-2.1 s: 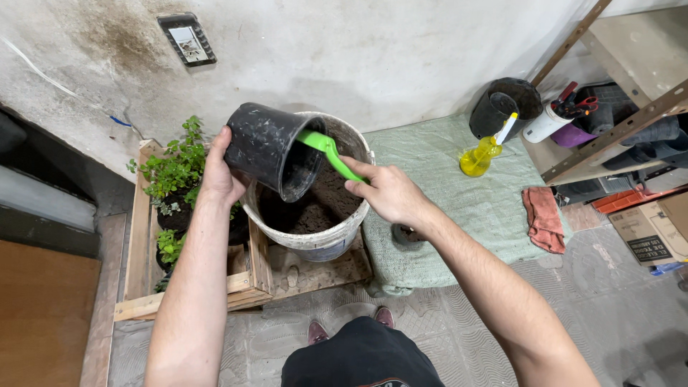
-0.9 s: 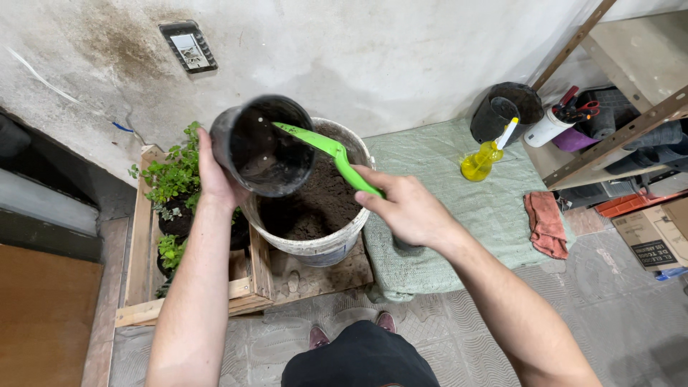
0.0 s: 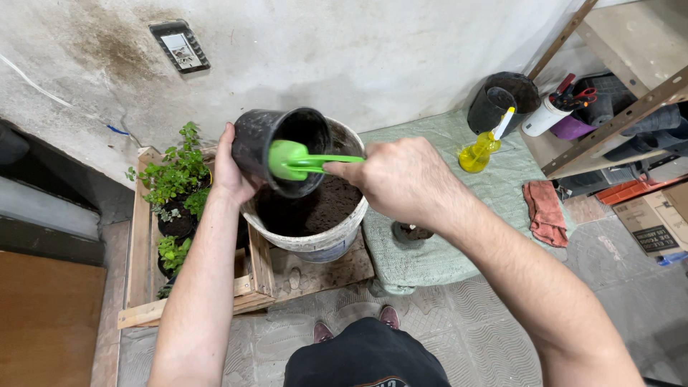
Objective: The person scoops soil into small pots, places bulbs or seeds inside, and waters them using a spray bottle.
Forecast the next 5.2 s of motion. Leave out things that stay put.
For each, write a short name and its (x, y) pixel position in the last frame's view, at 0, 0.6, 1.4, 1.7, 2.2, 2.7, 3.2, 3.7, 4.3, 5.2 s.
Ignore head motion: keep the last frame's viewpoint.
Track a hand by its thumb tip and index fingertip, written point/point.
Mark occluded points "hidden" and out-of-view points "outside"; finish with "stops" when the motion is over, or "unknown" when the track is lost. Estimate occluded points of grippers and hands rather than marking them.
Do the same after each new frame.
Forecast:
black plastic pot: (279, 151) (269, 154) (269, 154) (279, 159) (250, 137) (253, 140) (251, 145) (275, 146) (308, 153) (269, 154)
green garden trowel: (303, 162) (307, 165) (354, 180) (355, 184) (352, 167) (354, 170) (320, 177) (319, 159) (339, 175) (334, 191)
left hand: (226, 126)/(259, 133) (212, 126)/(238, 131) (260, 146)/(235, 123) (275, 149)/(243, 120) (192, 114)/(224, 121) (183, 120)/(224, 122) (181, 120)/(225, 119) (216, 119)/(249, 121) (269, 146)/(259, 135) (267, 178)/(231, 137)
right hand: (354, 167)/(335, 156) (336, 189)/(325, 175) (368, 202)/(363, 187) (372, 204)/(367, 191) (378, 200)/(371, 183) (379, 199)/(374, 187) (362, 215)/(348, 188) (348, 206)/(340, 175) (353, 203)/(352, 186) (365, 219)/(369, 195)

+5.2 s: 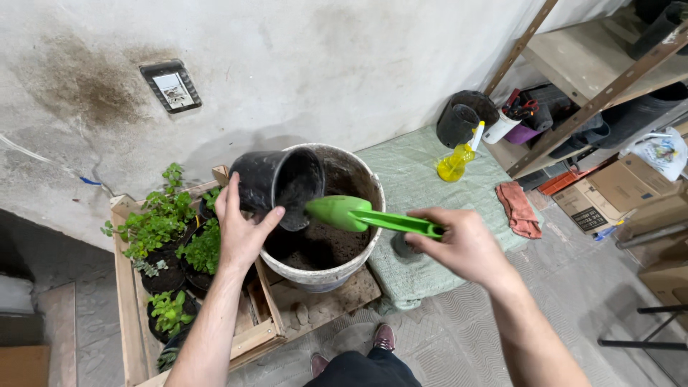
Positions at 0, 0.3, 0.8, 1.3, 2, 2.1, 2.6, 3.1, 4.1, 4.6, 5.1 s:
black plastic pot: (277, 186) (270, 175) (279, 168) (428, 132) (501, 90) (494, 93) (471, 98) stops
green garden trowel: (365, 216) (360, 227) (346, 229) (346, 229) (346, 229) (346, 229) (346, 229) (337, 227) (281, 236) (311, 178) (363, 209)
left hand: (285, 211)/(238, 173) (267, 199)/(218, 172) (243, 196)/(242, 180) (396, 174)/(363, 150) (465, 179)/(454, 177) (459, 179)/(448, 180) (466, 165)/(458, 163) (291, 191)/(292, 202) (254, 225)/(258, 219) (259, 219)/(263, 215) (262, 217)/(267, 214)
right hand: (405, 239)/(401, 216) (376, 229)/(382, 216) (353, 200)/(359, 196) (465, 156)/(462, 170) (515, 100)/(512, 107) (507, 102)/(502, 109) (466, 113)/(462, 118) (353, 234)/(346, 226) (284, 231)/(293, 215) (337, 180)/(334, 177) (367, 202)/(378, 197)

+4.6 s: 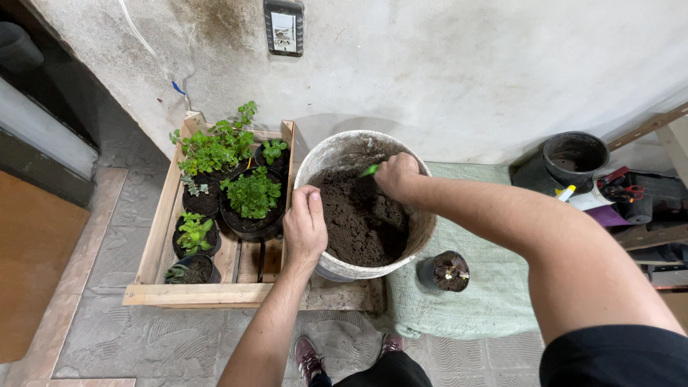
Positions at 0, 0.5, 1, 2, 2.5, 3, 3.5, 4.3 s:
green garden trowel: (370, 172) (410, 224) (390, 241) (342, 197) (346, 233) (365, 211) (410, 207) (403, 226)
left hand: (312, 193)/(315, 190) (315, 192)/(319, 190) (318, 195)/(320, 195) (323, 199)/(322, 198) (322, 200)/(321, 197) (323, 200)/(323, 198) (331, 201)/(327, 202) (338, 202)/(328, 210)
right hand: (395, 184)/(393, 180) (419, 221)/(432, 220) (415, 239)/(413, 237) (368, 217)/(372, 216) (370, 240)/(370, 236) (397, 224)/(400, 218) (430, 240)/(424, 218) (416, 237)/(414, 227)

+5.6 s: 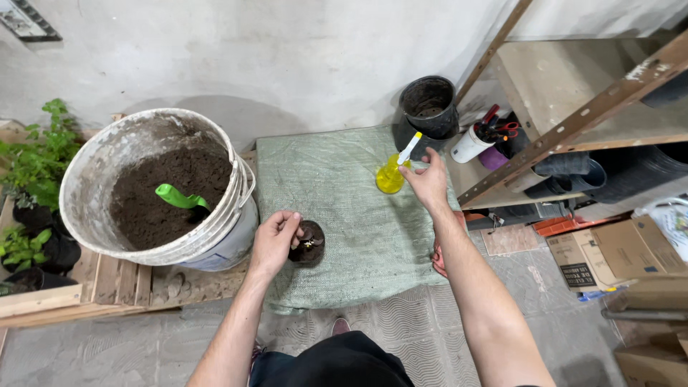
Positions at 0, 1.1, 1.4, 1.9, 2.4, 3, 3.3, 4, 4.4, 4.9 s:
yellow spray bottle: (394, 170) (384, 239) (355, 298) (350, 304) (352, 304) (355, 298) (356, 305) (353, 302) (355, 298) (358, 303)
left hand: (294, 216)/(301, 222) (294, 269)/(297, 272) (302, 275)/(296, 264) (303, 274)/(290, 265) (307, 254)/(285, 254) (301, 261)/(287, 252) (292, 264)/(288, 248) (312, 260)/(292, 259) (309, 261)/(302, 258) (297, 263)/(285, 249)
right hand: (400, 169)/(426, 150) (373, 201)/(379, 189) (335, 279)/(328, 253) (324, 278)/(319, 267) (319, 276)/(320, 270) (327, 273)/(325, 266) (326, 279)/(323, 272) (326, 273)/(326, 266) (328, 270)/(328, 264) (326, 278)/(327, 272)

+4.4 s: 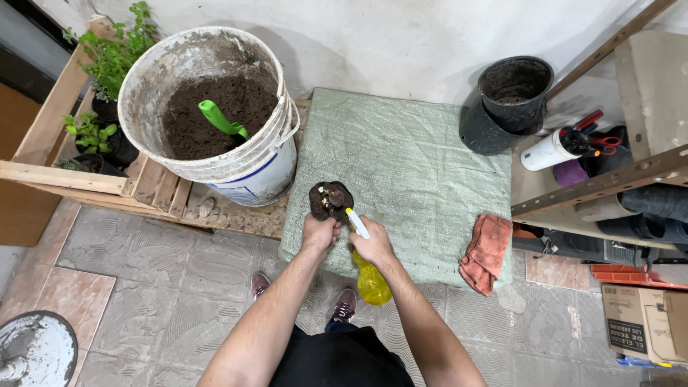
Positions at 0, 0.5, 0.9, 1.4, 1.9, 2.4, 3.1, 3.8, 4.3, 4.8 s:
yellow spray bottle: (370, 272) (371, 278) (370, 279) (369, 273) (370, 278) (376, 273) (377, 273) (374, 284) (360, 281) (349, 284)
left hand: (335, 221)/(329, 217) (323, 218)/(316, 203) (333, 225)/(313, 213) (332, 222)/(321, 213) (332, 218)/(316, 208) (330, 221)/(318, 207) (315, 209)/(321, 192) (315, 210)/(317, 193) (315, 212)/(317, 195) (317, 218)/(320, 198)
right hand: (351, 236)/(353, 230) (347, 243)/(350, 237) (346, 244)/(349, 239) (349, 240)/(352, 235) (346, 242)/(346, 235) (353, 236)/(353, 228) (355, 237)/(354, 232) (351, 244)/(351, 239) (338, 243)/(341, 238) (338, 235)/(341, 230)

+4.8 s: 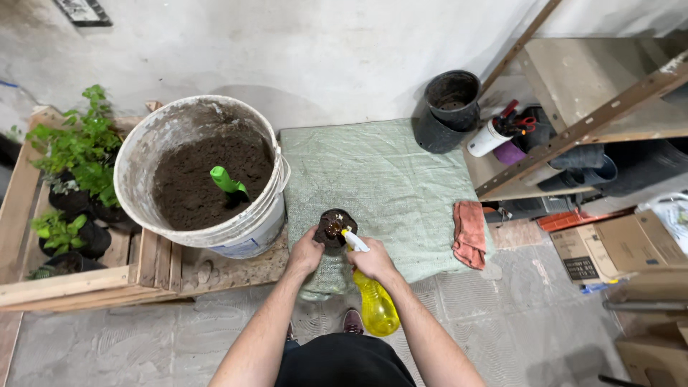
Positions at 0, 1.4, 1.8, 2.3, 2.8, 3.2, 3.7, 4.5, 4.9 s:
yellow spray bottle: (375, 298) (360, 307) (372, 301) (387, 295) (407, 285) (417, 248) (391, 226) stops
small pot with sprouting bulb: (337, 228) (341, 231) (342, 231) (339, 230) (338, 230) (338, 232) (336, 234) (337, 235) (286, 276)
left hand: (325, 247)/(320, 229) (329, 224)/(343, 208) (327, 214)/(340, 203) (329, 209)/(341, 201) (322, 217)/(329, 206) (319, 228)/(322, 215) (315, 237)/(313, 236) (302, 216)/(318, 222) (272, 248)/(274, 254)
right hand: (352, 257)/(352, 252) (349, 255)/(349, 253) (355, 259)/(354, 257) (357, 257)/(360, 256) (373, 259)/(374, 255) (390, 229)/(389, 225) (386, 219)/(399, 216) (359, 202)/(346, 219) (305, 243)/(295, 258)

